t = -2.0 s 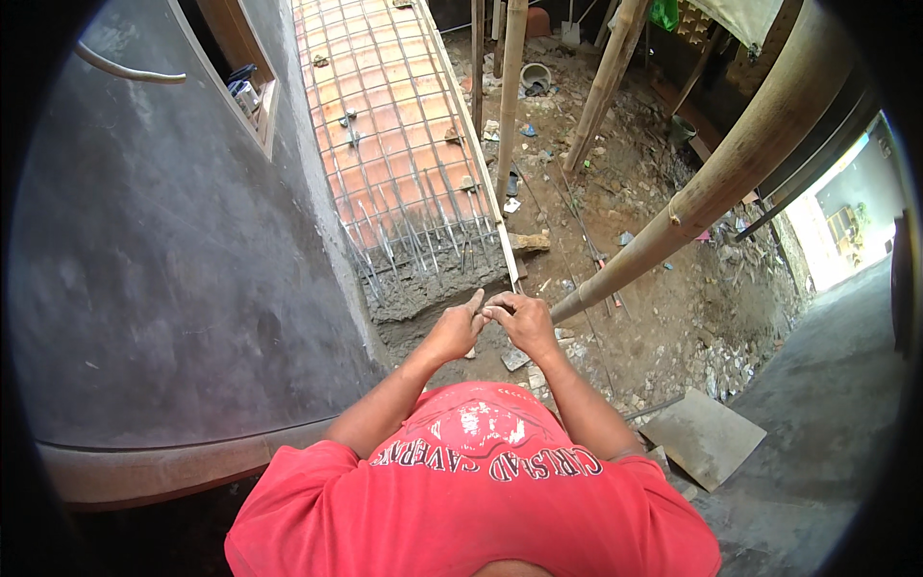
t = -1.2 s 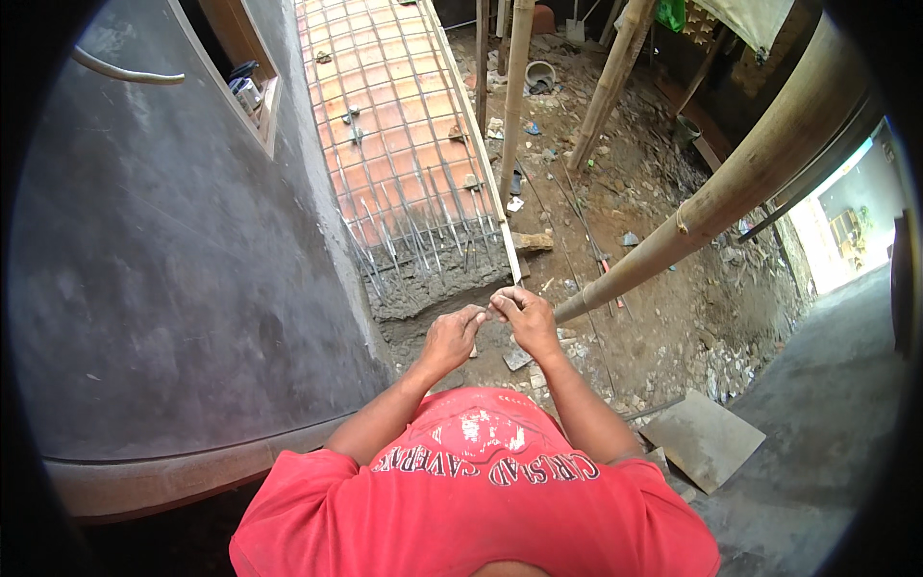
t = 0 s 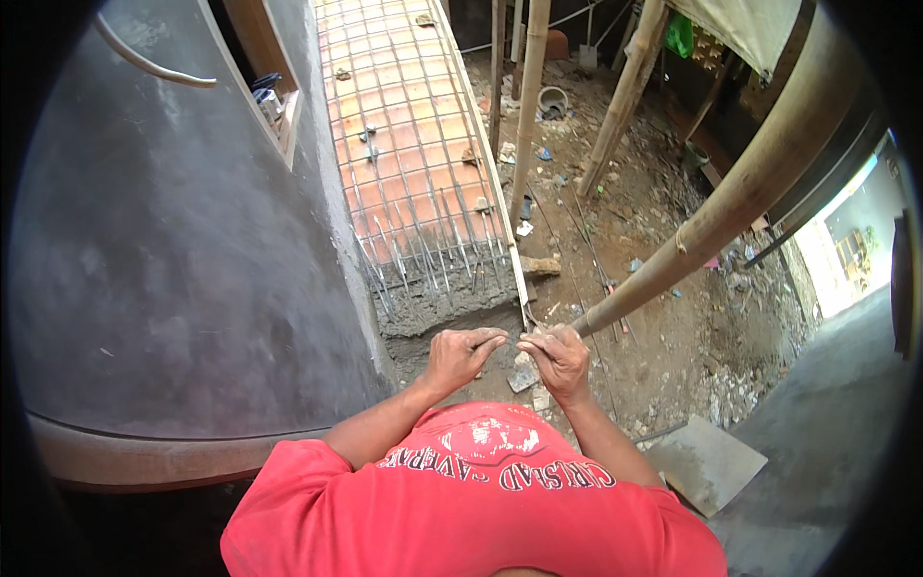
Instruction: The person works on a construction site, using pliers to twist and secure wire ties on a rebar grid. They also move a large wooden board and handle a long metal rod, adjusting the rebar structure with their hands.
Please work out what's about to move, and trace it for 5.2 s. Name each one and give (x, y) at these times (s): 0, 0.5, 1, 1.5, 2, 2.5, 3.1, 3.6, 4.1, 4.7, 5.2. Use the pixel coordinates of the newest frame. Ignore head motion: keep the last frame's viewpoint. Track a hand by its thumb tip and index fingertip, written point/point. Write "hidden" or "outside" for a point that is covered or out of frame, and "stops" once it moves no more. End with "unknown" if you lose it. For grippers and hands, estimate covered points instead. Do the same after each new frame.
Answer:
thin metal tie wire: (512, 340) (541, 365) (565, 378) (544, 403) (484, 433) (489, 448) (673, 360) (679, 365) (702, 386) (616, 367) (604, 365)
left hand: (499, 343)/(501, 336) (525, 371)/(528, 361) (552, 389)/(555, 381) (534, 407)/(538, 395) (473, 442)/(472, 437) (458, 438)/(458, 433) (531, 434)/(531, 422) (550, 474)/(558, 435) (596, 467)/(595, 457) (477, 358)/(482, 353) (481, 337)/(487, 328)
right hand: (526, 346)/(531, 338) (547, 371)/(555, 362) (576, 378)/(581, 374) (560, 401)/(567, 402) (529, 419)/(535, 401) (528, 462)/(520, 452) (752, 359)/(755, 352) (785, 344)/(793, 338) (761, 369)/(769, 370) (717, 398)/(708, 402) (698, 408)/(693, 404)

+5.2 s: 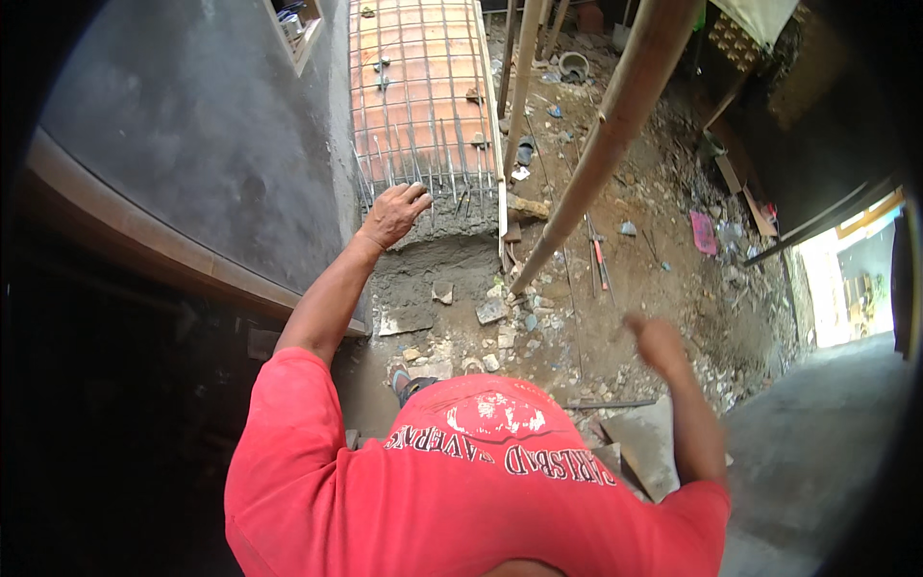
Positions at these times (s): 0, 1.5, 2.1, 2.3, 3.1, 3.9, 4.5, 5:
thin metal tie wire: (526, 248) (547, 284) (595, 246) (600, 235) (566, 191) (528, 226) (489, 215) (584, 154)
left hand: (413, 209)/(418, 201) (318, 254)/(327, 248) (500, 260)/(510, 252) (466, 244)/(489, 273) (390, 303)/(422, 312) (385, 128)/(388, 121) (382, 72)/(382, 65) (366, 72)/(368, 63)
right hand: (636, 324)/(632, 320) (770, 335)/(764, 319) (690, 261)/(683, 244) (726, 245)/(722, 227) (733, 223)/(727, 205) (683, 336)/(671, 338) (639, 374)/(632, 370) (713, 341)/(705, 346)

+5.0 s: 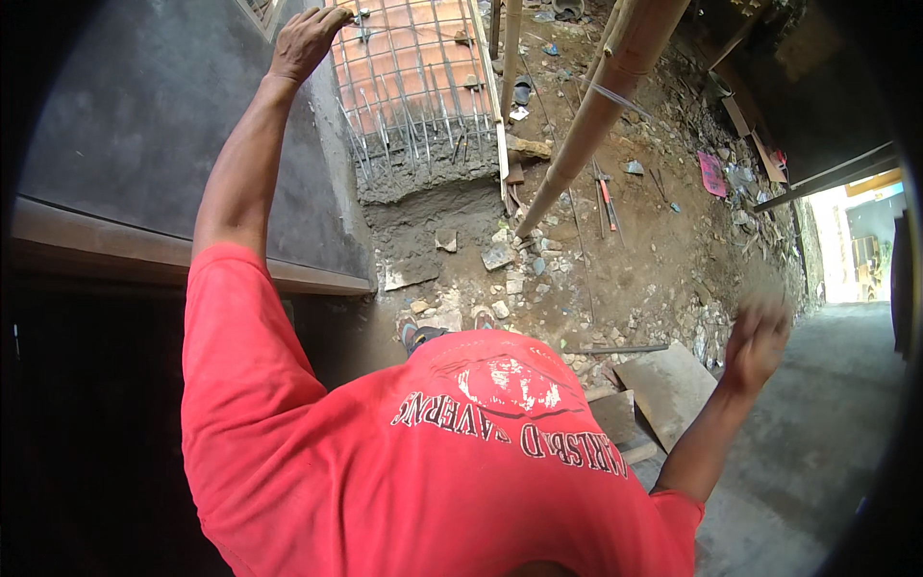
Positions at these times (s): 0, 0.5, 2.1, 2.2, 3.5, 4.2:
thin metal tie wire: (606, 95) (520, 94) (593, 319) (588, 308) (603, 216) (579, 275)
left hand: (348, 21)/(350, 11) (343, 9)/(339, 2) (412, 315)/(404, 323) (419, 302)/(411, 301) (536, 222)/(538, 236) (524, 274)/(524, 260)
right hand: (743, 315)/(733, 318) (692, 306)/(688, 307) (765, 336)/(764, 325) (756, 334)/(756, 323) (668, 248)/(661, 229) (655, 290)/(653, 291)

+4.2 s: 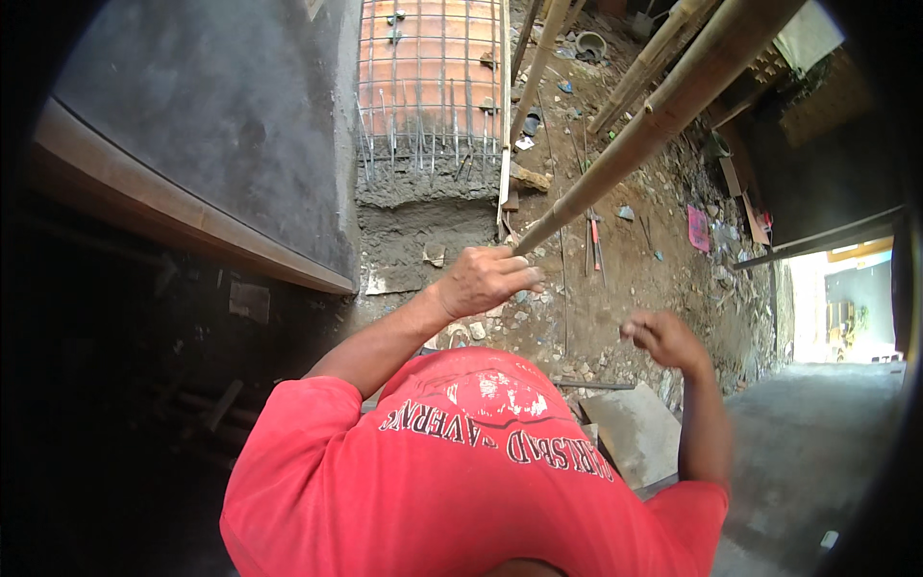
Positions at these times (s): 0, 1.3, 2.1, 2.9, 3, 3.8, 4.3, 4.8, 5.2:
thin metal tie wire: (580, 300) (549, 279) (529, 275) (538, 267) (519, 275) (584, 285) (538, 317) (519, 256) (489, 162)
left hand: (529, 293)/(532, 279) (429, 293)/(431, 289) (365, 266)/(370, 264) (378, 229)/(383, 217) (378, 234)/(383, 214) (506, 286)/(508, 284) (468, 253)/(475, 248) (479, 257)/(484, 256) (479, 187)/(490, 187)
right hand: (645, 322)/(644, 322) (669, 294)/(667, 282) (679, 319)/(672, 322) (676, 322)/(675, 326) (660, 323)/(657, 323) (636, 317)/(630, 316) (599, 398)/(596, 397) (556, 266)/(563, 262) (483, 136)/(487, 133)

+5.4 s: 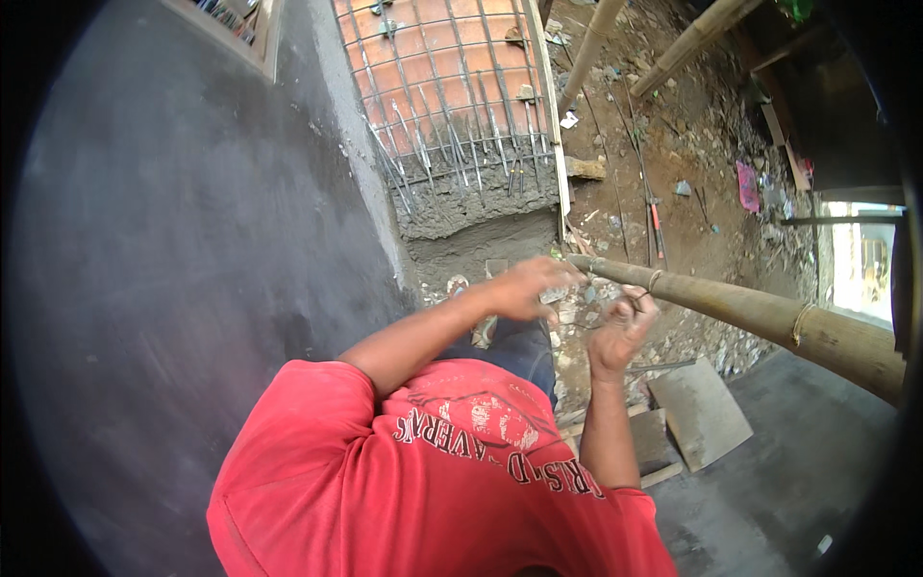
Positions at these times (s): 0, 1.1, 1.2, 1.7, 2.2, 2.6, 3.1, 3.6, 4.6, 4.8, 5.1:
thin metal tie wire: (598, 303) (487, 202) (479, 186) (461, 132) (459, 132) (459, 124) (435, 94) (435, 102) (436, 38) (445, 42) (447, 39)
left hand: (557, 312)/(576, 279) (491, 188)/(491, 200) (482, 169)/(484, 181) (473, 156)/(467, 161) (487, 171)/(487, 177) (478, 151)/(475, 156) (438, 85)/(440, 83) (447, 84)/(452, 77) (446, 48)/(434, 47) (462, 51)/(452, 53) (464, 45)/(454, 48)
right hand: (624, 300)/(622, 288) (487, 207)/(488, 209) (488, 193)/(487, 198) (456, 109)/(463, 108) (443, 105)/(449, 105) (438, 104)/(449, 102) (436, 103)/(441, 106) (446, 104)/(448, 105) (437, 98)/(442, 101) (435, 101)/(440, 104) (443, 106)/(451, 107)

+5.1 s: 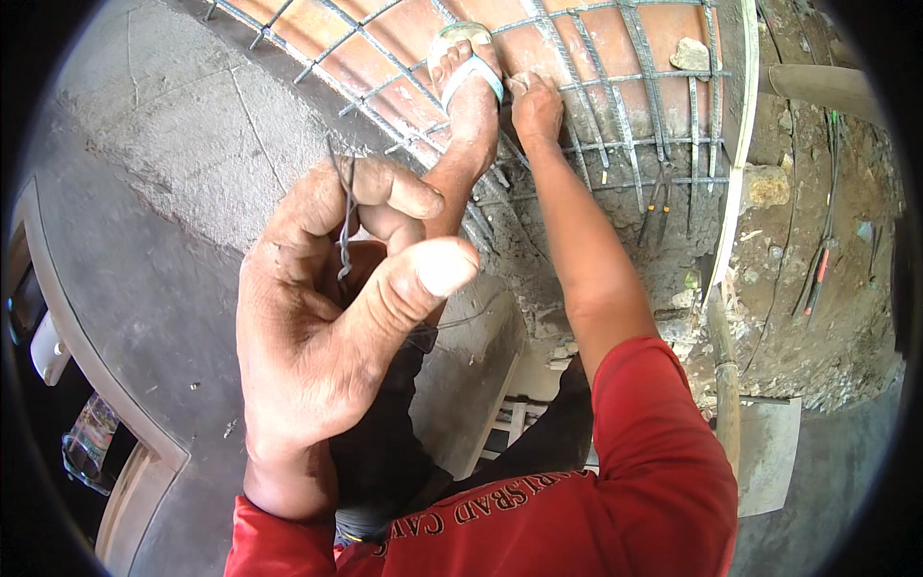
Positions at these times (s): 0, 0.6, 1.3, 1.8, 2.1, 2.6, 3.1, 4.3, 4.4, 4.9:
thin metal tie wire: (346, 216) (589, 257) (519, 126) (515, 118) (506, 113) (516, 119) (507, 132) (513, 188) (522, 204) (530, 169)
left hand: (454, 257)/(423, 210) (613, 213)/(620, 234) (511, 115)/(485, 93) (508, 109)/(495, 107) (491, 101)/(493, 111) (492, 114)/(504, 113) (528, 123)/(527, 122) (552, 118)/(545, 132) (549, 119)/(536, 134) (529, 114)/(531, 116)
right hand: (514, 80)/(533, 75) (577, 271)/(598, 232) (540, 112)/(533, 104) (518, 95)/(520, 96) (516, 98)/(515, 100) (530, 100)/(530, 104) (523, 113)/(529, 115) (513, 112)/(518, 115) (514, 104)/(509, 109) (648, 209)/(675, 207)

